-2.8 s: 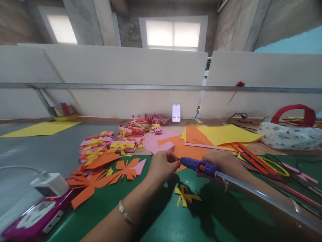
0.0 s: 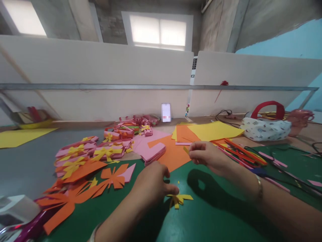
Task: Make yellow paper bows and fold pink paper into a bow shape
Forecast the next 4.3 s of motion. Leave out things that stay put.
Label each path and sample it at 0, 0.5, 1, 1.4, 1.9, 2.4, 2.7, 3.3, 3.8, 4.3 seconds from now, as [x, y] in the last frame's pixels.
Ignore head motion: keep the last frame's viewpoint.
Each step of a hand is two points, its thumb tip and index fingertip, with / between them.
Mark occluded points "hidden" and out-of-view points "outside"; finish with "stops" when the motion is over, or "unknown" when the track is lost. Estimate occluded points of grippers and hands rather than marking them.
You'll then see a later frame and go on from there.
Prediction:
yellow paper bow: [177, 198] [179, 189] [176, 170] [178, 168] [183, 173] [184, 174] [184, 175] stops
small yellow paper band: [187, 150] [188, 166] [187, 165] [187, 164] [186, 171] [186, 171] [186, 173] [186, 174] [185, 177] [185, 177]
left hand: [178, 191]/[171, 181] [175, 197]/[177, 185] [178, 169]/[178, 166] [183, 170]/[174, 157] [190, 177]/[176, 152] [191, 178]/[175, 150] [191, 180]/[176, 152] [192, 183]/[179, 155] [191, 184]/[179, 156] [189, 185]/[179, 156]
right hand: [189, 158]/[190, 156] [194, 171]/[191, 168] [193, 168]/[189, 166] [194, 165]/[187, 163] [192, 171]/[183, 163] [191, 172]/[183, 164] [190, 172]/[183, 164] [191, 172]/[183, 165] [189, 179]/[181, 169] [189, 180]/[180, 170]

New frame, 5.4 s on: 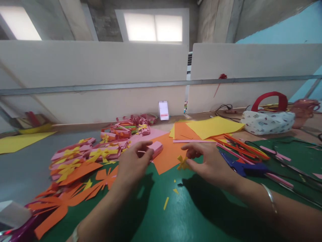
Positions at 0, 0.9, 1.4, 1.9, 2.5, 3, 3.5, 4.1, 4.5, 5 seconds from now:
blue hot glue gun: [238, 167] [238, 167] [232, 170] [226, 172] [206, 172] [207, 173] [210, 168] [251, 161] [264, 168] [264, 168]
yellow paper bow: [183, 163] [175, 164] [174, 163] [173, 164] [175, 165] [176, 165] [175, 165] [176, 162] [164, 153] [165, 136]
left hand: [157, 151]/[154, 144] [178, 171]/[182, 172] [173, 171]/[176, 174] [173, 170]/[175, 176] [176, 171]/[180, 176] [176, 173]/[181, 176] [176, 174]/[179, 178] [175, 164]/[177, 172] [163, 155]/[159, 164] [142, 145]/[141, 156]
right hand: [190, 160]/[181, 151] [187, 169]/[178, 169] unknown

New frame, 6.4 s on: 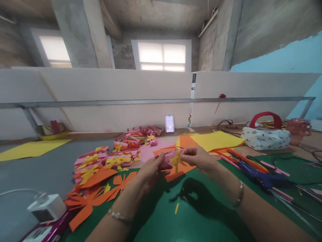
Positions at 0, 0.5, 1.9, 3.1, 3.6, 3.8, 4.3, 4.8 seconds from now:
yellow paper bow: [177, 159] [176, 157] [178, 158] [176, 160] [172, 167] [173, 169] [174, 167] [173, 164]
left hand: [167, 153]/[169, 158] [168, 155]/[172, 156] [172, 157]/[174, 159] [177, 161]/[172, 162] [174, 163]/[171, 162] [177, 166]/[176, 161] [176, 163]/[175, 162] unknown
right hand: [179, 158]/[183, 159] [179, 156]/[181, 159] [181, 158]/[182, 163] [176, 163]/[177, 167] [172, 161]/[182, 152] [173, 163]/[181, 152] [173, 162]/[179, 151] [174, 162]/[177, 157]

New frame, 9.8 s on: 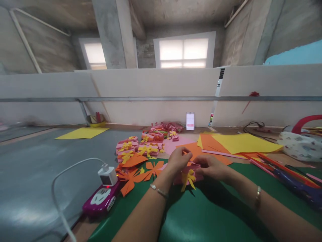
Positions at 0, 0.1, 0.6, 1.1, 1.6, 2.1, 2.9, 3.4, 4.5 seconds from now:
yellow paper bow: [190, 177] [188, 175] [175, 139] [166, 134] [181, 134] stops
folded pink paper bundle: [188, 174] [187, 172] [175, 139] [166, 136] [181, 136] stops
orange paper sheet: [203, 154] [203, 154] [203, 154] [203, 154] [203, 154] [203, 154] [210, 162] [212, 165] [249, 167]
pink paper sheet: [177, 143] [177, 143] [177, 143] [177, 143] [177, 143] [177, 143] [177, 143] [177, 143] [189, 154]
left hand: [191, 155]/[191, 154] [189, 155]/[190, 153] [187, 162]/[190, 160] [191, 176]/[193, 171] [194, 176]/[199, 179] [207, 178]/[201, 165] [224, 201]/[231, 189] [216, 184]/[214, 183] [212, 186]/[208, 172]
right hand: [194, 171]/[194, 169] [193, 172]/[193, 170] [182, 136]/[181, 137] [168, 134]/[169, 134] [222, 143]/[219, 144] [226, 149]/[222, 150] [252, 192]/[244, 174] [268, 180]/[262, 168] [229, 176]/[221, 162]

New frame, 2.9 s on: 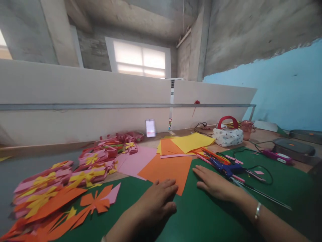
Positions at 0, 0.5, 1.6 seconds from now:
orange paper sheet: [168, 169] [170, 171] [197, 163]
pink paper sheet: [136, 161] [136, 161] [148, 167]
left hand: [175, 207]/[182, 191] [168, 192]/[169, 190] [166, 196]/[164, 180]
right hand: [198, 185]/[194, 170] [208, 170]/[205, 160] [182, 177]/[176, 165]

